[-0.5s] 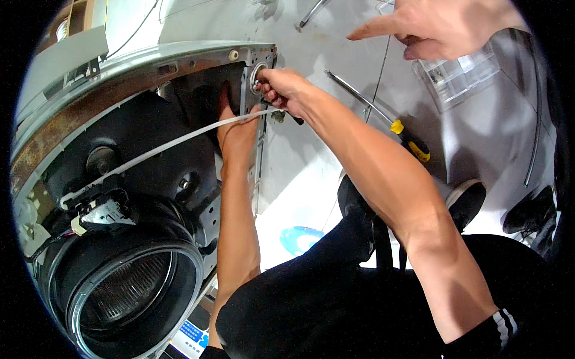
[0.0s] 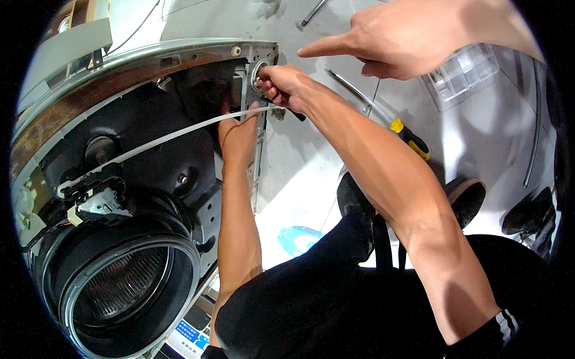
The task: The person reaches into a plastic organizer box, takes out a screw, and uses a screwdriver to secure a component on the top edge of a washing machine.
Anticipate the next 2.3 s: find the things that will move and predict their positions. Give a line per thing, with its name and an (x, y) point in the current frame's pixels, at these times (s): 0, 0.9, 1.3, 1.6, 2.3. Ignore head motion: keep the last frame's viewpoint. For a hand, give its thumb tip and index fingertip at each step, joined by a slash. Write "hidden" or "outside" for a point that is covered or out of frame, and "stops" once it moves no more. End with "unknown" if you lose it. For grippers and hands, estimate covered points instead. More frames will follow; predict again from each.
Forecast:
left hand: (259, 105)/(242, 100) (258, 108)/(245, 94) (258, 107)/(244, 99) (261, 103)/(245, 105) (255, 105)/(232, 118)
right hand: (259, 76)/(261, 82) (259, 74)/(260, 85) (280, 63)/(277, 75) (295, 70)/(295, 68) (372, 88)/(374, 79)

